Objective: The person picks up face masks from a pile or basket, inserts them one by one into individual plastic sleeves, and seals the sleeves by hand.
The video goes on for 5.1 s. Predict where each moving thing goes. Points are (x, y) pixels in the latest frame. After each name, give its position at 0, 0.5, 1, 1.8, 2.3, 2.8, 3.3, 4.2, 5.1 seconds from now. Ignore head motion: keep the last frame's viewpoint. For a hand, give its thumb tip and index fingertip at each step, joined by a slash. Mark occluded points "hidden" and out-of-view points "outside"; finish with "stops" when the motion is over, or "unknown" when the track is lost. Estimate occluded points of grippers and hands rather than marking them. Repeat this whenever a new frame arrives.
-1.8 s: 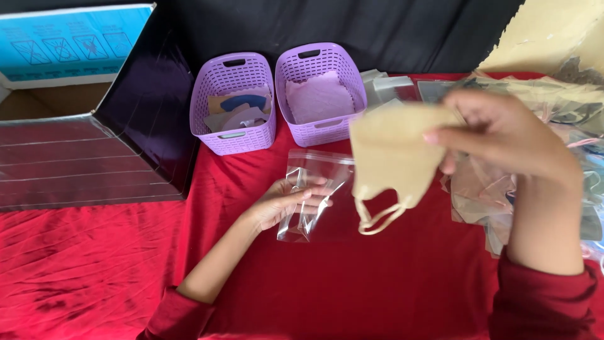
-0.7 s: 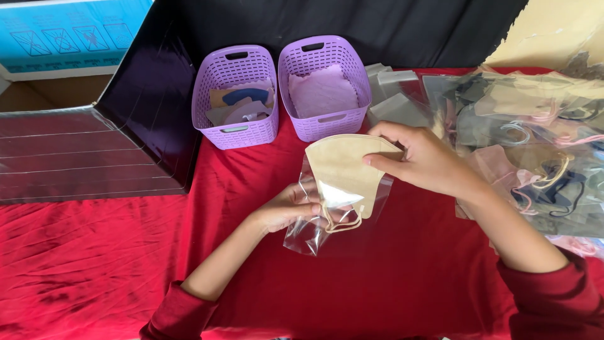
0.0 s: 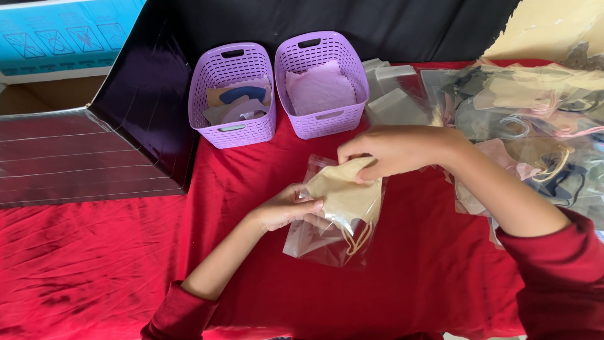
beige face mask: (347, 194) (338, 208) (336, 213) (330, 216) (331, 219) (330, 223) (328, 221) (323, 201) (323, 214)
clear plastic sleeve: (333, 212) (335, 216) (336, 217) (334, 217) (335, 214) (337, 212) (334, 208) (328, 198) (326, 208)
left hand: (323, 207)/(331, 198) (324, 209)/(330, 202) (323, 207)/(329, 198) (317, 200)/(326, 196) (313, 201)/(325, 200) (312, 200)/(322, 199) (311, 198)/(324, 191) (312, 179)/(318, 173) (317, 183)/(312, 158)
right hand: (360, 179)/(346, 171) (332, 190)/(325, 187) (319, 192)/(313, 190) (319, 179)/(311, 177) (315, 190)/(307, 182) (313, 196)/(303, 185) (318, 186)/(293, 162) (315, 165)/(304, 155) (333, 191)/(330, 164)

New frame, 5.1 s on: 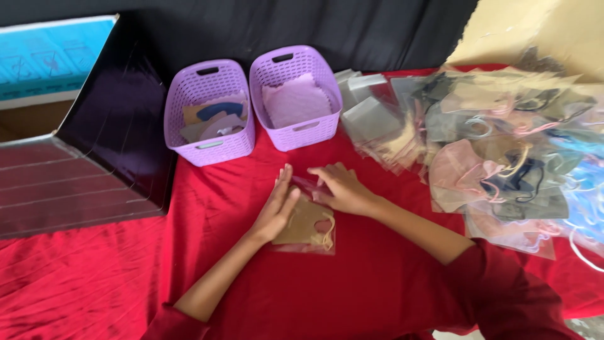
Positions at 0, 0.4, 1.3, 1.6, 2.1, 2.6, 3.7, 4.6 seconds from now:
beige face mask: (302, 223) (401, 136) (510, 77) stops
clear plastic sleeve: (305, 217) (405, 137) (510, 77) stops
lavender face mask: (222, 127) (222, 127) (222, 127) (222, 127) (222, 127) (222, 112) (328, 207) (328, 206)
clear plastic sleeve: hidden hidden hidden hidden hidden hidden (379, 129) (303, 193)
left hand: (297, 192)/(291, 169) (277, 178)/(279, 162) (290, 189)/(288, 169) (256, 166)/(271, 165) (220, 130)/(208, 123) (216, 128)/(204, 106) (325, 210)/(317, 186) (289, 173)/(310, 184)
right hand: (314, 199)/(309, 173) (426, 131)/(428, 100) (392, 140)/(386, 131) (334, 215)/(319, 193) (336, 215)/(321, 195) (336, 214)/(321, 194) (380, 146)/(379, 144) (331, 179)/(327, 186)

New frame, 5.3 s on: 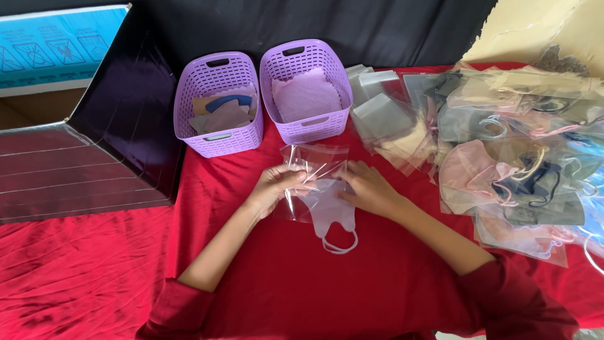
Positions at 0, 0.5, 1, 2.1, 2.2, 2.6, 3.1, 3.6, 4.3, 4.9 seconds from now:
lavender face mask: (331, 206) (345, 188) (374, 151) (392, 138) (395, 138) (392, 157) (355, 168) (347, 170) (354, 186) (346, 191)
clear plastic sleeve: (313, 183) (311, 196) (317, 206) (333, 202) (334, 203) (326, 202) (337, 209) (332, 209) stops
left hand: (306, 176)/(311, 169) (309, 184)/(315, 182) (313, 191)/(317, 190) (323, 206)/(330, 177) (323, 207)/(331, 177) (323, 206)/(331, 177) (328, 205)/(338, 188) (323, 186)/(334, 172) (321, 187)/(332, 171) (320, 186)/(329, 176)
right hand: (338, 197)/(336, 180) (359, 177)/(354, 169) (397, 140)/(391, 134) (399, 132)/(392, 132) (404, 132)/(394, 132) (398, 151)/(383, 151) (347, 160)/(325, 130) (343, 155)/(332, 136) (332, 167)/(330, 164) (328, 166)/(314, 151)

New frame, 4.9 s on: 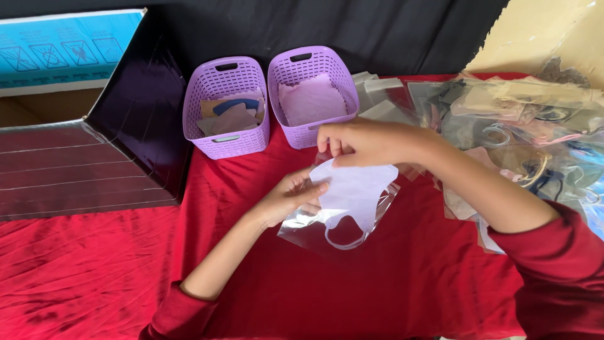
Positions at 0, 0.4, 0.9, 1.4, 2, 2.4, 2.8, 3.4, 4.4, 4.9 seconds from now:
lavender face mask: (353, 192) (354, 195) (346, 195) (335, 199) (329, 207) (331, 206) (328, 212) (329, 210) (319, 193) (326, 189)
clear plastic sleeve: (338, 210) (338, 211) (337, 207) (336, 206) (338, 206) (340, 206) (339, 205) (339, 200) (315, 187) (328, 185)
left hand: (327, 186)/(336, 177) (329, 191)/(337, 178) (328, 190)/(337, 171) (326, 185)/(335, 168) (325, 183)/(333, 167) (326, 186)/(335, 169) (324, 183)/(332, 166) (323, 185)/(328, 165) (322, 192)/(312, 167) (316, 178)/(302, 159)
right hand: (336, 166)/(322, 151) (338, 168)/(326, 162) (346, 163)/(324, 147) (346, 167)/(318, 146) (336, 169)/(308, 152) (337, 172)/(308, 155) (325, 178)/(301, 163) (331, 175)/(308, 157) (324, 202)/(323, 176) (348, 177)/(355, 149)

